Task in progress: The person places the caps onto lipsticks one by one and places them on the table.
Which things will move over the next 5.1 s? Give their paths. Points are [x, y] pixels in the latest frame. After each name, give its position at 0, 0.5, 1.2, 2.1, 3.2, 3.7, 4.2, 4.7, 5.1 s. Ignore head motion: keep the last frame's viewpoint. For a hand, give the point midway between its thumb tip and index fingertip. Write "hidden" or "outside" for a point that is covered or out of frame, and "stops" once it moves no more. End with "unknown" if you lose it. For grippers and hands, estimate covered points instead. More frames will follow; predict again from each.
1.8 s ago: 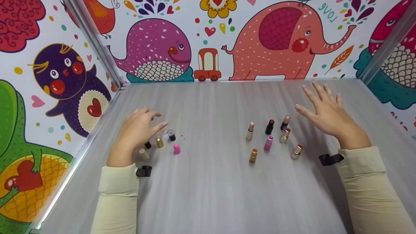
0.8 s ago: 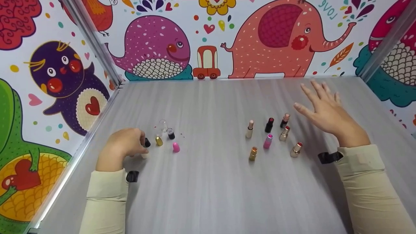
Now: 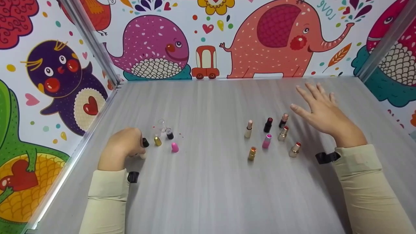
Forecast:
cream lipstick cap: [142, 155] [143, 155] [144, 156] [143, 156] [181, 123] [210, 113] [212, 113] [216, 114] [221, 117]
cream lipstick with pale pink tip: [248, 129] [248, 129] [248, 129] [249, 130] [262, 109] [257, 109] [248, 115] stops
left hand: [142, 156] [142, 156] [143, 156] [143, 156] [181, 127] [209, 116] [210, 115] [215, 117] [219, 120]
right hand: [293, 100] [278, 104] [252, 131] [250, 133] [261, 115] [257, 118] [249, 123] stops

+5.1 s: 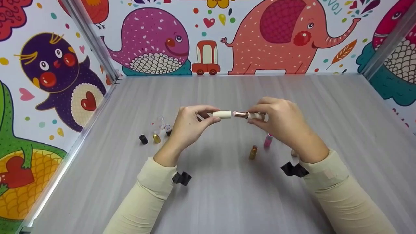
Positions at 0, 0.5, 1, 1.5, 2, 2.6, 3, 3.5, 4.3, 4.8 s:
cream lipstick cap: [222, 114] [226, 116] [226, 117] [229, 120] [230, 120] [230, 120] [230, 120] [227, 115] [185, 94] [176, 99]
cream lipstick with pale pink tip: [249, 116] [248, 117] [247, 118] [246, 120] [247, 121] [246, 120] [245, 120] [245, 116] [200, 97] [183, 106]
left hand: [220, 118] [223, 120] [224, 121] [227, 123] [228, 123] [228, 123] [229, 123] [225, 116] [183, 94] [176, 97]
right hand: [248, 121] [247, 124] [246, 124] [243, 125] [241, 126] [240, 125] [239, 124] [239, 122] [260, 100] [269, 92]

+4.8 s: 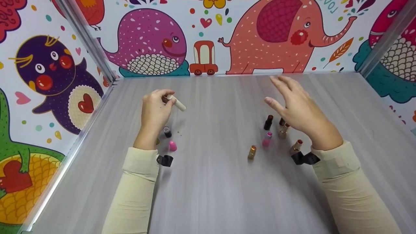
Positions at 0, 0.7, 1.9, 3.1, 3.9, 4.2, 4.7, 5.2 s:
cream lipstick cap: [174, 100] [171, 110] [172, 109] stops
cream lipstick with pale pink tip: [181, 107] [175, 118] stops
left hand: [174, 98] [170, 106] [172, 106] [161, 120] stops

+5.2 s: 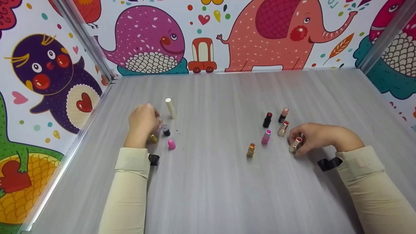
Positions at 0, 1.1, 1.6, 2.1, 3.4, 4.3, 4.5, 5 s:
clear lipstick cap: [159, 121] [160, 121] [159, 120] [160, 121] [156, 115] [206, 105] [216, 108] [223, 112]
rose-gold lipstick with red tip: [296, 144] [312, 133] [295, 116] [271, 109] [260, 111] [247, 109] [245, 111] [244, 114]
left hand: [159, 121] [159, 121] [160, 120] [160, 121] [155, 112] [200, 105] [209, 109] [216, 113]
right hand: [296, 155] [310, 143] [295, 127] [272, 120] [260, 121] [251, 118] [249, 120] [247, 123]

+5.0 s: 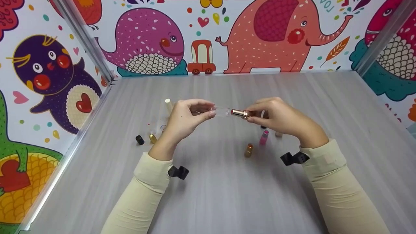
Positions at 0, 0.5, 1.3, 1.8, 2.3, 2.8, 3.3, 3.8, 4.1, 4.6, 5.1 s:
clear lipstick cap: [221, 112] [224, 114] [226, 115] [226, 114] [225, 114] [226, 114] [225, 114] [219, 109] [207, 104] [191, 105] [188, 104]
rose-gold lipstick with red tip: [242, 114] [240, 115] [236, 115] [235, 114] [234, 114] [235, 114] [233, 114] [229, 109] [217, 105] [199, 108] [191, 109]
left hand: [214, 113] [218, 115] [222, 117] [221, 117] [220, 117] [221, 117] [220, 116] [214, 110] [204, 105] [194, 106] [190, 105]
right hand: [245, 123] [243, 124] [239, 120] [238, 118] [238, 118] [238, 118] [235, 119] [236, 114] [245, 105] [267, 93] unknown

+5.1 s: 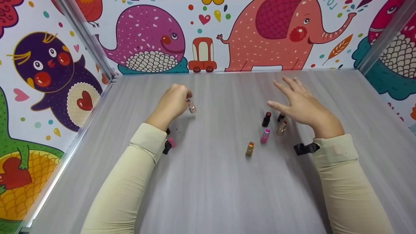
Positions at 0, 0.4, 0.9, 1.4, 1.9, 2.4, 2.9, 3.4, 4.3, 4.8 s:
left hand: [191, 103] [186, 103] [186, 104] [188, 109] [180, 98] [160, 109] [151, 122] stops

